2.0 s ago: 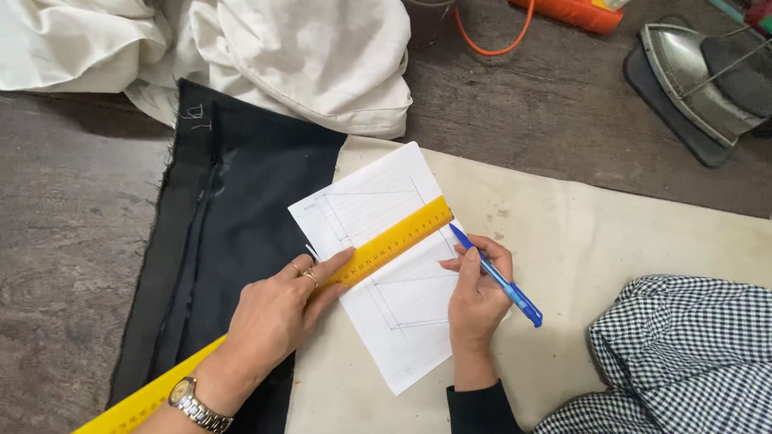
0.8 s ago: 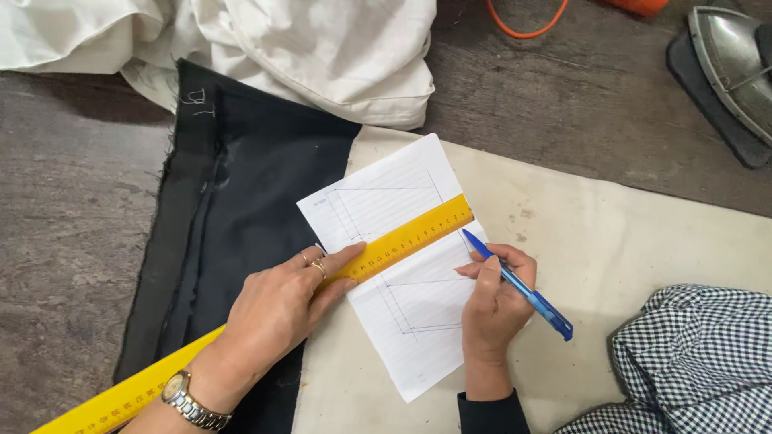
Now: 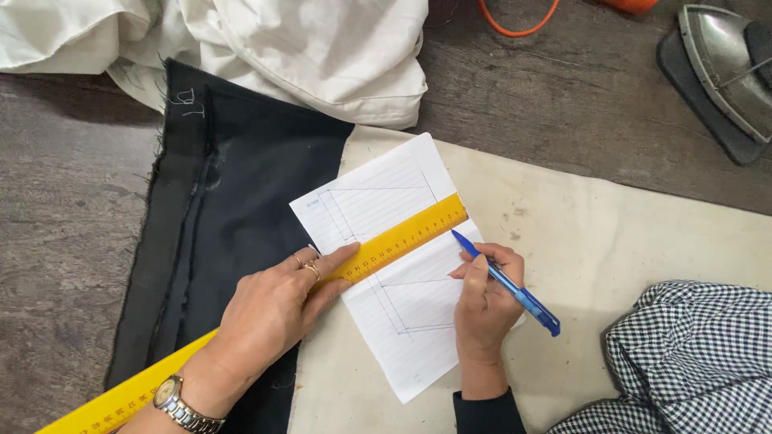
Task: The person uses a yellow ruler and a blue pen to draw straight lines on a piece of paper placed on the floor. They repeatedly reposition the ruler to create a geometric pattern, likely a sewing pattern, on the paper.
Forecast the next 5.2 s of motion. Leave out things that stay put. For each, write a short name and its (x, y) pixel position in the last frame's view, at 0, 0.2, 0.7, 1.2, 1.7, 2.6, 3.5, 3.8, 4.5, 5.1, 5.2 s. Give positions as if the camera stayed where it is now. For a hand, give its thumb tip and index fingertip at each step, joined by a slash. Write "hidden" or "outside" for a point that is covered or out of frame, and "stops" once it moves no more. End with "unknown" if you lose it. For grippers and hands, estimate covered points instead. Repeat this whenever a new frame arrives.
yellow ruler: (362, 262) (362, 261) (363, 261) (363, 260) (363, 261) (134, 317) (83, 395) (83, 395) (132, 338) (123, 372) (262, 335)
blue pen: (507, 282) (506, 281) (506, 281) (506, 280) (513, 283) (548, 327) (546, 345) (538, 362) (563, 406) (391, 409) (455, 363)
white paper with pattern drawing: (404, 266) (404, 266) (404, 266) (404, 266) (404, 266) (417, 267) (418, 308) (415, 299) stops
left hand: (341, 285)/(350, 241) (341, 284)/(349, 242) (342, 284)/(350, 242) (341, 283)/(351, 242) (343, 286)/(351, 243) (320, 219)/(299, 177) unknown
right hand: (481, 257)/(478, 248) (480, 257)/(478, 247) (479, 258)/(476, 247) (477, 257)/(474, 247) (486, 260)/(485, 249) (516, 316)/(533, 306) (526, 322)/(537, 308) (520, 341)/(531, 329) (554, 379)/(540, 359) (367, 406)/(363, 370) (427, 366)/(424, 333)

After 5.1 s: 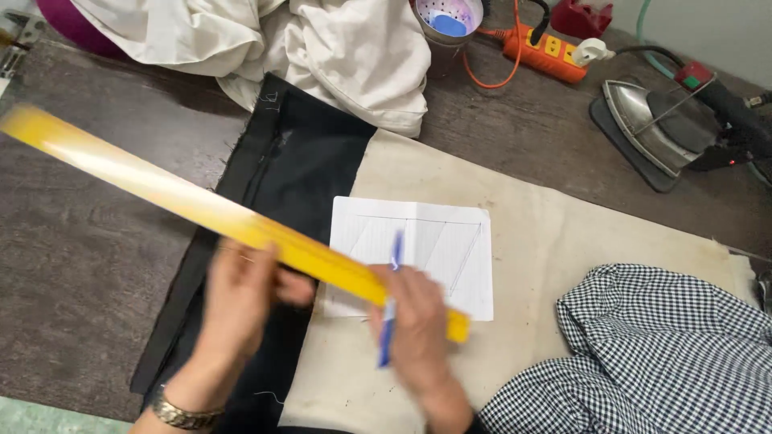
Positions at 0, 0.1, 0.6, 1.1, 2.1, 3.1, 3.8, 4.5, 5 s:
yellow ruler: (239, 223) (312, 234) (364, 229) (365, 230) (363, 232) (360, 232) (360, 230) (351, 232) (353, 234)
blue pen: (391, 301) (437, 285) (504, 260) (507, 258) (509, 260) (508, 258) (507, 256) (507, 257) (439, 215)
left hand: (276, 248)/(271, 253) (324, 275)/(321, 287) (371, 253)/(380, 235) (361, 250)/(377, 237) (362, 253)/(377, 241) (362, 253)/(376, 239) (361, 246)/(374, 232) (407, 282)/(420, 246) (408, 280)/(417, 251)
right hand: (373, 303)/(375, 268) (417, 288)/(416, 262) (471, 255)/(486, 232) (477, 253)/(492, 233) (477, 255)/(494, 236) (477, 253)/(492, 237) (476, 253)/(492, 237) (478, 251)/(493, 236) (417, 209)/(405, 209)

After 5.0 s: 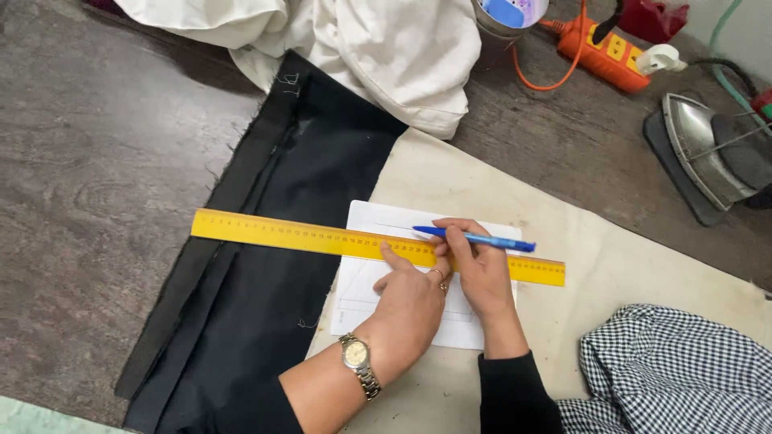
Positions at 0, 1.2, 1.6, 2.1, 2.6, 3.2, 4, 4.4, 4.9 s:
blue pen: (475, 237) (444, 224) (443, 224) (447, 223) (452, 223) (466, 223) (476, 224) (489, 225) (487, 228)
left hand: (428, 301)/(440, 267) (422, 312)/(428, 285) (415, 306)/(419, 290) (417, 306)/(420, 292) (418, 305)/(422, 289) (415, 307)/(425, 284) (411, 310)/(428, 278) stops
right hand: (451, 228)/(436, 225) (415, 228)/(411, 228) (415, 229)/(408, 223) (417, 229)/(411, 224) (423, 228)/(417, 225) (438, 228)/(432, 227) (448, 227)/(440, 227) (460, 227)/(454, 226) (461, 231)/(453, 229)

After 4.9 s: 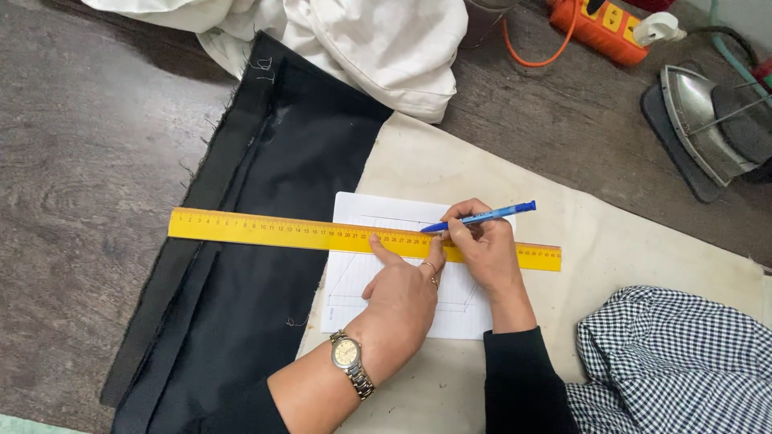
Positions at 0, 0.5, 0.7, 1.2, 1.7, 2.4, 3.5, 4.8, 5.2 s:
blue pen: (479, 218) (484, 218) (489, 219) (504, 220) (516, 219) (573, 232) (542, 230) (572, 234) (604, 254)
left hand: (400, 308)/(424, 271) (400, 307)/(422, 271) (399, 307)/(422, 270) (397, 307)/(425, 270) (396, 309)/(426, 271) (397, 306)/(427, 271) (395, 308)/(430, 265) (397, 309)/(429, 269) (401, 274)/(420, 252)
right hand: (452, 223)/(443, 221) (456, 221)/(449, 220) (461, 221)/(453, 220) (473, 223)/(466, 222) (487, 224)/(479, 221) (543, 225)/(536, 222) (513, 229)/(506, 229) (541, 233)/(535, 234) (582, 239)/(576, 234)

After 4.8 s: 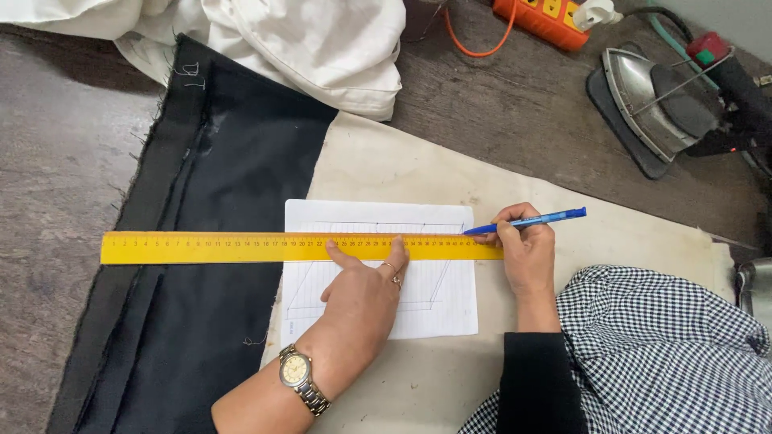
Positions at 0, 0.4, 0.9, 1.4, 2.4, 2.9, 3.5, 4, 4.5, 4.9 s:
yellow ruler: (305, 247) (315, 248) (262, 345) (207, 379) stops
blue pen: (526, 222) (557, 239) (533, 289) (515, 283) (509, 288) stops
left hand: (359, 314)/(390, 269) (360, 277)/(379, 253) (277, 337)/(260, 344) (204, 342)/(178, 367) stops
right hand: (497, 223)/(492, 225) (536, 226)/(530, 221) (526, 275)/(531, 258) (499, 272)/(508, 256) (497, 273)/(503, 261) stops

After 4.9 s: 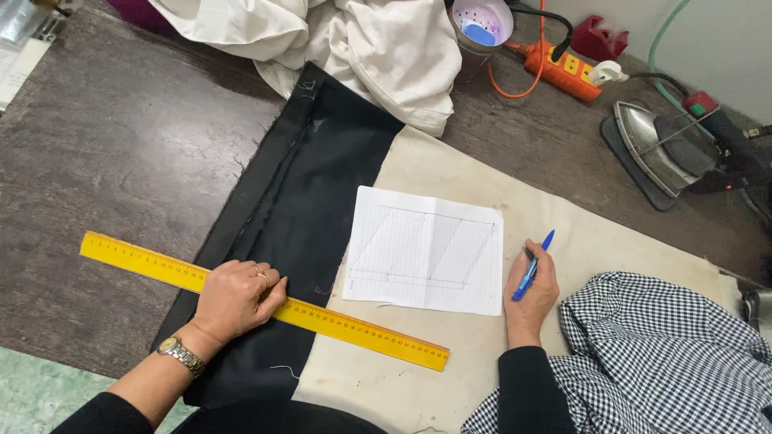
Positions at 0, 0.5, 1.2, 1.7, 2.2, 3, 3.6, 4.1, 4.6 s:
blue pen: (532, 266) (533, 267) (532, 266) (536, 260) (436, 221) (437, 227) stops
right hand: (525, 254)/(528, 246) (524, 255)/(529, 246) (525, 254)/(528, 246) (525, 241)/(533, 225) (412, 208)/(415, 199) (415, 216)/(411, 213) stops

